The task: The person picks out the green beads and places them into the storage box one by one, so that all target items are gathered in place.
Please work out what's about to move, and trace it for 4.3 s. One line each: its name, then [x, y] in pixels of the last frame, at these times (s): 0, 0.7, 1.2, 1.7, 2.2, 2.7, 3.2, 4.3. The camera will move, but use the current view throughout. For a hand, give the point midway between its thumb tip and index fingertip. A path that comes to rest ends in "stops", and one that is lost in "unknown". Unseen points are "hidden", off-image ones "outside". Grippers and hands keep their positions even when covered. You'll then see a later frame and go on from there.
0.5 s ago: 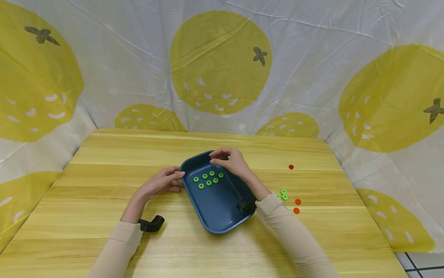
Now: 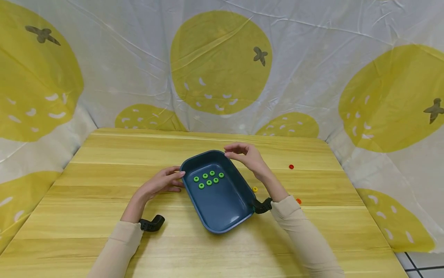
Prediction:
green ring bead: [285, 197] [285, 197] [285, 197] [286, 197] [285, 193] [274, 171] [230, 153] [193, 186]
right hand: [221, 152] [273, 181] [281, 197] [280, 199] [280, 194] [269, 171] [226, 154] [186, 187]

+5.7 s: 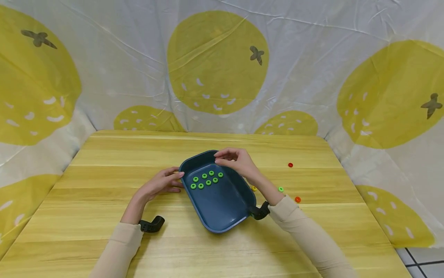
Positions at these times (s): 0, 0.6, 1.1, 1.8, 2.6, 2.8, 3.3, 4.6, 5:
green ring bead: [281, 188] [281, 188] [281, 188] [280, 189] [277, 175] [275, 168] [254, 159] [198, 170] [198, 173]
right hand: [211, 159] [262, 169] [275, 185] [276, 190] [273, 176] [271, 170] [249, 161] [191, 171] [191, 173]

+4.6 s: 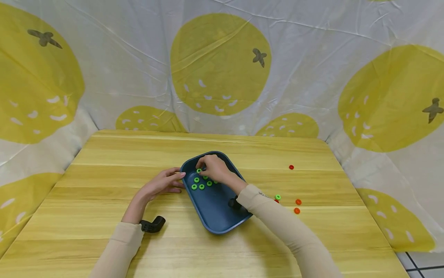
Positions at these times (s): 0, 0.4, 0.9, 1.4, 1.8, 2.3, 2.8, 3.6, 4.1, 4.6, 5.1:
green ring bead: [278, 197] [278, 197] [278, 197] [278, 197] [278, 197] [278, 197] [278, 197] [278, 197] [278, 191] [279, 174] [262, 164]
right hand: [192, 172] [192, 174] [194, 167] [205, 151] [228, 151] [256, 156] [271, 174] [273, 199] [273, 193] [275, 175] [257, 166]

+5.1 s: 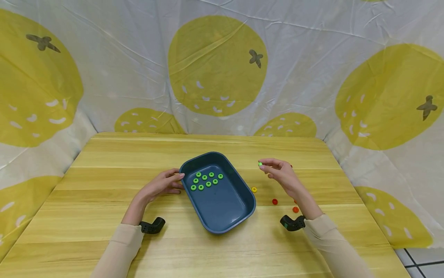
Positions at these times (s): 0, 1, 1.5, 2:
green ring bead: [260, 164] [204, 167] [206, 171] [206, 172]
right hand: [255, 165] [197, 167] stops

